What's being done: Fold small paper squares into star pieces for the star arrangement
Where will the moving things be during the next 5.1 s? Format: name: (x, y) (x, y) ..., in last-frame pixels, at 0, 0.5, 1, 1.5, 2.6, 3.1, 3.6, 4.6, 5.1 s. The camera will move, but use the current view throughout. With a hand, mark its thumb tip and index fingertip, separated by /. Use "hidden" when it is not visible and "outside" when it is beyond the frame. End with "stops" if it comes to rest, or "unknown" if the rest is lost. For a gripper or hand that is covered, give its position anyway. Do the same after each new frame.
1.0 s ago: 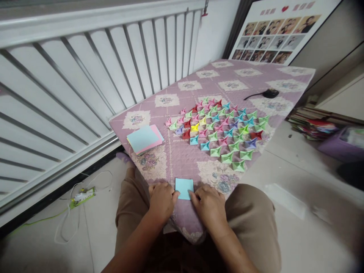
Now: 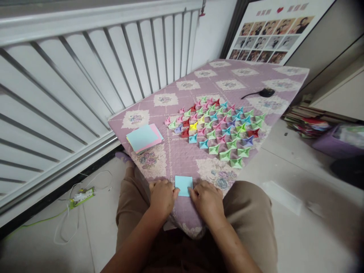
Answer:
light blue folding paper: (184, 186) (183, 186) (184, 186) (183, 186) (183, 186) (183, 186) (182, 188) (184, 198) (188, 194)
left hand: (177, 189)/(172, 193) (177, 190)/(177, 189) (185, 200)/(188, 198) (171, 201)/(178, 197) (171, 201)/(176, 197) (171, 201)/(177, 196) (172, 193)/(173, 179) (173, 198)/(178, 184) (175, 202)/(182, 198)
right hand: (192, 187)/(196, 195) (192, 188)/(196, 193) (193, 195)/(189, 192) (189, 204)/(185, 195) (192, 196)/(194, 190) (188, 192)/(192, 192) (188, 198)/(192, 200) (190, 196)/(188, 193) (196, 192)/(201, 178)

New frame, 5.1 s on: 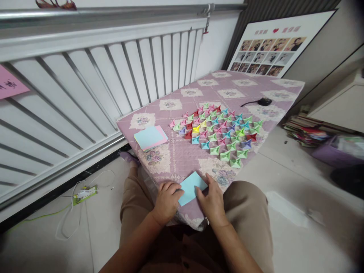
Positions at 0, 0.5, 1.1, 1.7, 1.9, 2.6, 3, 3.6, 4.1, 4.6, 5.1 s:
left hand: (178, 195)/(185, 192) (174, 196)/(183, 192) (171, 192)/(173, 193) (174, 189)/(171, 191) (174, 188)/(171, 190) (174, 187)/(170, 189) (173, 187)/(170, 187) (181, 196)/(184, 193) (179, 196)/(184, 194) (167, 197)/(174, 192) (165, 197)/(171, 192)
right hand: (198, 186)/(203, 174) (184, 206)/(184, 196) (189, 193)/(191, 198) (189, 191)/(193, 197) (189, 191)/(193, 197) (189, 190)/(193, 196) (189, 190)/(193, 196) (189, 190)/(193, 195) (187, 200)/(183, 194) (185, 203)/(182, 195) (195, 204)/(192, 199)

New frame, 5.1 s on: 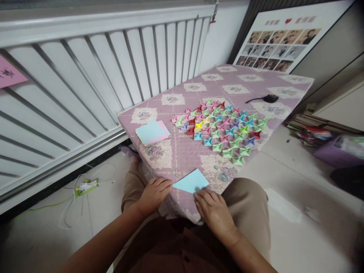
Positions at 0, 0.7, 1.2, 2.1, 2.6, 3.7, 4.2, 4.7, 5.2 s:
left hand: (167, 192)/(173, 187) (166, 191)/(173, 187) (178, 187)/(180, 185) (185, 195)/(186, 181) (186, 187)/(189, 186) (178, 180)/(178, 183) (179, 177)/(175, 181) stops
right hand: (197, 200)/(194, 194) (187, 192)/(186, 189) (189, 191)/(190, 193) (194, 176)/(199, 173) (197, 179)/(197, 174) (193, 183)/(197, 186) stops

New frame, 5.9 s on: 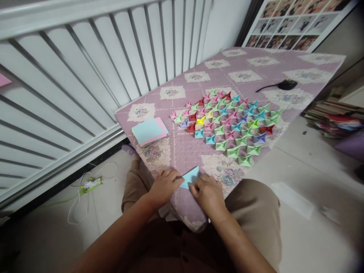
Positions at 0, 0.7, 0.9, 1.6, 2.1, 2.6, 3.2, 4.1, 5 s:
left hand: (180, 184)/(183, 181) (183, 189)/(189, 185) (181, 189)/(189, 186) (168, 189)/(176, 185) (167, 188)/(174, 184) (167, 189)/(174, 185) (166, 190)/(174, 184) (188, 183)/(182, 172) (183, 182)/(186, 171)
right hand: (191, 184)/(197, 189) (194, 192)/(190, 186) (190, 196)/(187, 188) (193, 198)/(189, 189) (200, 199)/(196, 192) (193, 187)/(201, 176) (189, 183)/(198, 174) (191, 183)/(202, 167) (193, 190)/(194, 190)

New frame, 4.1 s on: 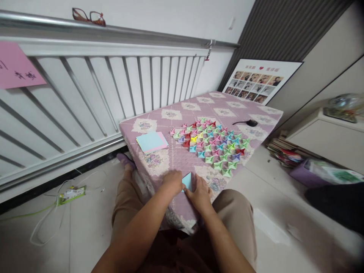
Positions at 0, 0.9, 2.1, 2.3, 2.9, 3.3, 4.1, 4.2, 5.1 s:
light blue folding paper: (187, 181) (189, 185) (179, 186) (179, 189) (174, 192) (178, 195) (177, 194) (178, 194) (184, 199)
left hand: (184, 186)/(179, 177) (181, 186)/(183, 176) (176, 190)/(177, 195) (176, 190)/(179, 189) (173, 192)/(178, 190) (174, 195)/(178, 194) (177, 196)/(179, 194) (177, 196)/(179, 195) (181, 197)/(181, 198)
right hand: (186, 187)/(195, 175) (189, 191)/(189, 192) (196, 187)/(194, 187) (200, 186)/(197, 183) (188, 196)/(188, 192) (192, 195)/(189, 197) (189, 201)/(187, 200) (189, 200)/(187, 199) (190, 196)/(187, 193)

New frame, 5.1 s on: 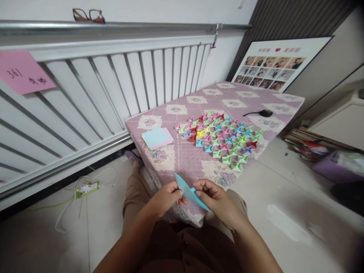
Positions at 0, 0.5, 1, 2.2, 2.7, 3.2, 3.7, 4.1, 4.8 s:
light blue folding paper: (190, 193) (189, 194) (190, 198) (191, 203) (192, 202) (191, 198) (190, 199) (192, 201) (196, 212)
left hand: (186, 192)/(187, 193) (186, 191)/(187, 192) (188, 195)/(189, 195) (188, 200)/(190, 201) (188, 200)/(189, 201) (187, 199)/(189, 200) (185, 196)/(185, 195) (183, 196)/(185, 180) (188, 201)/(189, 199)
right hand: (195, 190)/(193, 187) (196, 192)/(191, 191) (193, 198)/(193, 191) (192, 197)/(191, 193) (192, 193)/(192, 192) (195, 193)/(196, 195) (193, 201)/(189, 204) (193, 200)/(192, 206) (194, 206)/(191, 209)

